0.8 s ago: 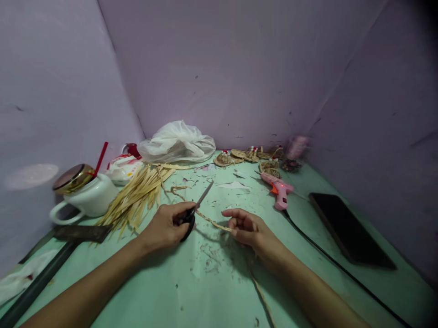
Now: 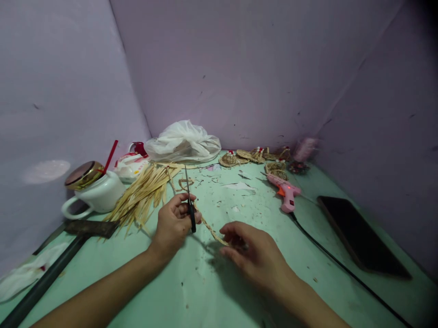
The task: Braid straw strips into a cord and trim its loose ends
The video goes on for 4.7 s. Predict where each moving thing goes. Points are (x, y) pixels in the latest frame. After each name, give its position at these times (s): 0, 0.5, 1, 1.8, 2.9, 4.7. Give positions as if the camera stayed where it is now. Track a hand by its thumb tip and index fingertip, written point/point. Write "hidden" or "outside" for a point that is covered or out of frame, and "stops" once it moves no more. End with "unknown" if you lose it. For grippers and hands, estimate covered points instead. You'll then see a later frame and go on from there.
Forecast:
black-handled scissors: (190, 202) (194, 205) (211, 221) (210, 218) (204, 214) (200, 248)
braided straw cord: (216, 238) (218, 234) (237, 213) (237, 213) (244, 201) (195, 202)
left hand: (204, 213)/(193, 198) (207, 216)/(197, 203) (199, 235)/(211, 213) (195, 229)/(210, 211) (199, 227)/(206, 216) (202, 153)/(197, 158)
right hand: (223, 250)/(220, 238) (227, 244)/(218, 240) (238, 221)/(235, 212) (239, 220)/(233, 210) (249, 206)/(241, 209) unknown

